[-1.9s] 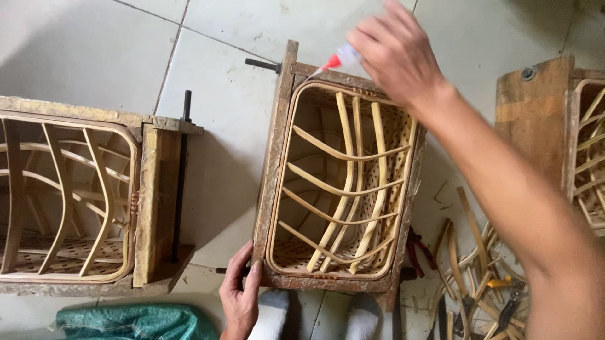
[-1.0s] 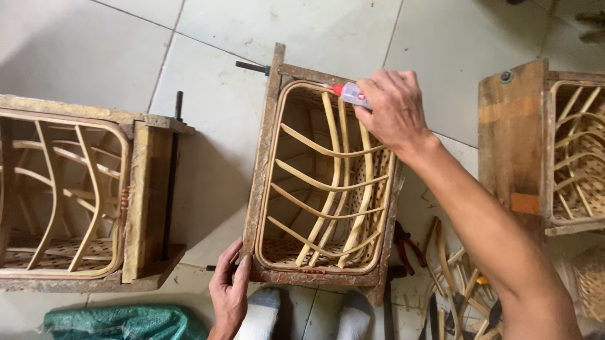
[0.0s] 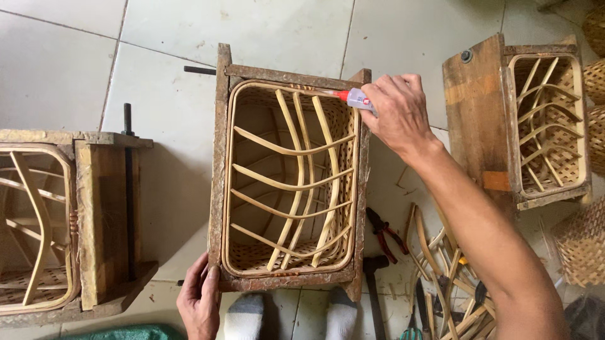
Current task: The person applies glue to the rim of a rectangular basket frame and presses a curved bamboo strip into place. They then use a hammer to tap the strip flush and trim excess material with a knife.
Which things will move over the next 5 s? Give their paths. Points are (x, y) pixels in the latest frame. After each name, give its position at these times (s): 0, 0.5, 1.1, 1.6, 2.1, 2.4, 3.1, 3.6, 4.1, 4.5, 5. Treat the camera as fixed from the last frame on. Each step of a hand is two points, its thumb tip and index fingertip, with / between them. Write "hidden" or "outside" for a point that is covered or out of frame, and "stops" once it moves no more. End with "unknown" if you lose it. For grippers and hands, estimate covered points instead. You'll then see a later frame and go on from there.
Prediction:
small glue bottle with red nozzle: (358, 99) (401, 110) (426, 179) (406, 215) (390, 253) (385, 271) (387, 308) (387, 325) outside outside outside
weathered wooden mold with braced bamboo basket: (290, 178) (307, 180) (334, 192) (322, 199) (312, 209) (312, 215) (315, 219) (319, 235) (317, 256) (320, 268) (330, 274)
left hand: (213, 271)/(207, 253) (234, 271)/(227, 254) (279, 276)/(271, 263) (263, 285)/(257, 271) (251, 298)/(245, 283) (251, 306)/(245, 291) (259, 308)/(254, 295) (262, 325)/(257, 310) outside/(252, 327) outside/(259, 335) outside
right hand: (362, 103)/(366, 96) (403, 119)/(409, 108) (432, 179)/(421, 183) (409, 215)/(401, 219) (394, 255)/(385, 251) (388, 272)/(381, 275) (390, 311)/(384, 310) (390, 328)/(385, 330) outside outside outside

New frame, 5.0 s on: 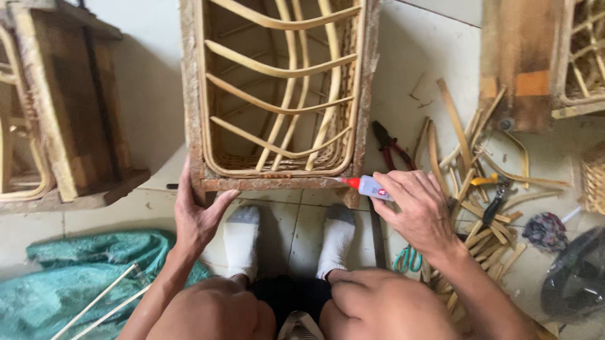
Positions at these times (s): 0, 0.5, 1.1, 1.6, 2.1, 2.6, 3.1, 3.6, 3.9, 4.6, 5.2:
small glue bottle with red nozzle: (372, 187) (302, 187) (246, 201) (193, 204) (164, 192) (50, 99) (33, 64) outside outside outside outside
weathered wooden mold with braced bamboo basket: (282, 66) (239, 65) (207, 77) (175, 77) (274, 48) stops
left hand: (236, 194)/(194, 154) (194, 190)/(146, 150) (164, 202)/(120, 162) (130, 204)/(98, 164) (104, 196)/(89, 163) (84, 167)/(82, 144) (73, 147)/(70, 125) (73, 134)/(71, 112) (66, 127)/(66, 107) (63, 104)/(59, 85) (54, 106)/(52, 86)
right hand: (376, 200)/(377, 174) (309, 198)/(303, 173) (253, 212)/(245, 190) (201, 216)/(191, 193) (169, 206)/(156, 183) (55, 90)/(33, 78) (24, 46)/(19, 37) outside outside outside outside

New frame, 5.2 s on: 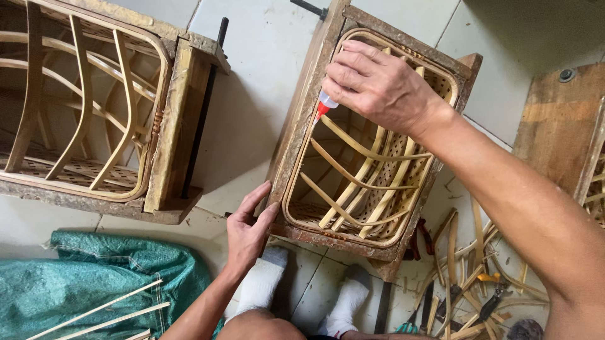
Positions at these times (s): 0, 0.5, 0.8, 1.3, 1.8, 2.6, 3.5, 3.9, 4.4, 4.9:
small glue bottle with red nozzle: (328, 99) (341, 80) (375, 38) (362, 25) (374, 9) (315, 195) (451, 82) (456, 72) (480, 89) (529, 110)
left hand: (274, 208)/(269, 186) (276, 206)/(272, 185) (282, 203)/(277, 181) (283, 191)/(280, 169) (275, 203)/(273, 182) (259, 249)/(265, 238) (290, 229)/(294, 219) (299, 223)/(302, 213) (302, 228)/(306, 219) (333, 241)/(335, 231)
right hand: (338, 82)/(327, 81) (348, 59)/(343, 54) (398, 15)/(395, 12) outside outside (329, 200)/(319, 194) (468, 97)/(479, 81) (475, 80)/(489, 73) (503, 102)/(513, 92) (561, 131)/(577, 121)

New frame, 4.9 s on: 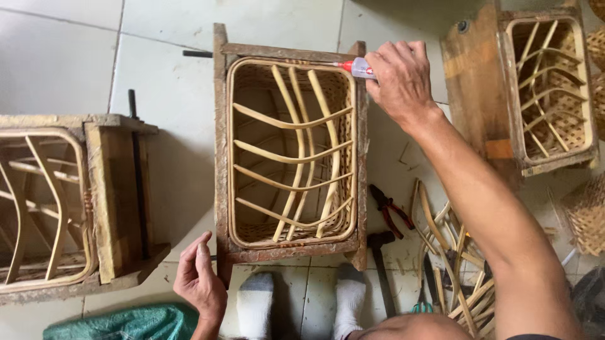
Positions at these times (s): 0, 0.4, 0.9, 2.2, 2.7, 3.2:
small glue bottle with red nozzle: (361, 68) (392, 75) (447, 155) (435, 159) stops
weathered wooden mold with braced bamboo basket: (291, 153) (291, 153) (291, 153) (291, 153) (330, 160) (283, 146)
yellow-sided wooden mold with braced bamboo basket: (43, 208) (43, 208) (43, 208) (41, 84) (96, 91) (96, 91)
left hand: (202, 247)/(204, 237) (241, 249)/(243, 240) (302, 282)/(300, 271) (1, 109)/outside (259, 268)/(241, 252) (194, 256)/(204, 240)
right hand: (370, 78)/(372, 66) (412, 81)/(415, 70) (459, 161)/(465, 153) (396, 241)/(406, 211) (401, 250)/(395, 228) (400, 136)/(405, 114)

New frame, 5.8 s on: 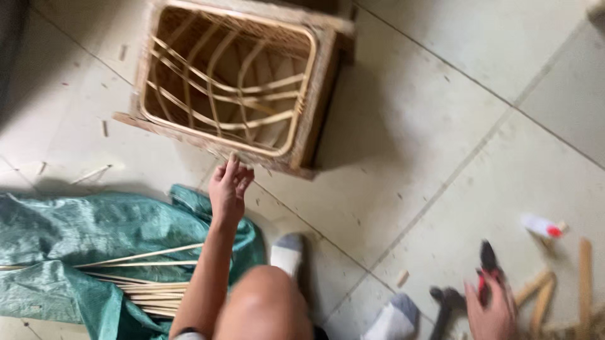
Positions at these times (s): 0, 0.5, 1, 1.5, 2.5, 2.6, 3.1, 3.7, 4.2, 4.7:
small glue bottle with red nozzle: (540, 226) (540, 226) (540, 226) (536, 233) (290, 165) (290, 165) (283, 164) (281, 153) (254, 145) (240, 135)
weathered wooden mold with braced bamboo basket: (230, 80) (214, 65) (216, 86) (191, 86) (137, 61) stops
left hand: (233, 156)/(238, 158) (202, 128)/(210, 137) (169, 153)/(173, 161) (192, 158)/(200, 162) (207, 146)/(203, 149) (207, 146)/(203, 149) (204, 145)/(201, 152) (203, 146)/(202, 152) (186, 135)/(189, 143) (177, 131)/(183, 137)

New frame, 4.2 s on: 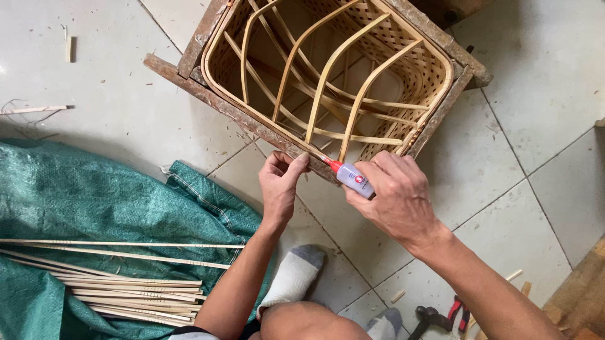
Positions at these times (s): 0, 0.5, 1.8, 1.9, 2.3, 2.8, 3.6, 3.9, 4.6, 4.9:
small glue bottle with red nozzle: (353, 178) (338, 161) (294, 124) (287, 121) (310, 139) (436, 193) (419, 174) (454, 145) (452, 121) (455, 112)
left hand: (303, 157)/(297, 164) (288, 147)/(286, 152) (249, 140)/(231, 123) (246, 138)/(230, 121) (243, 140)/(226, 121) (240, 152)/(223, 135) (242, 153)/(228, 136) stops
right hand: (349, 185)/(356, 170) (335, 169)/(342, 151) (290, 136)/(296, 114) (281, 131)/(288, 110) (310, 150)/(314, 129) (442, 205)/(443, 179) (432, 170)/(420, 162) (466, 145)/(459, 131) (474, 111)/(459, 107) (475, 102)/(463, 97)

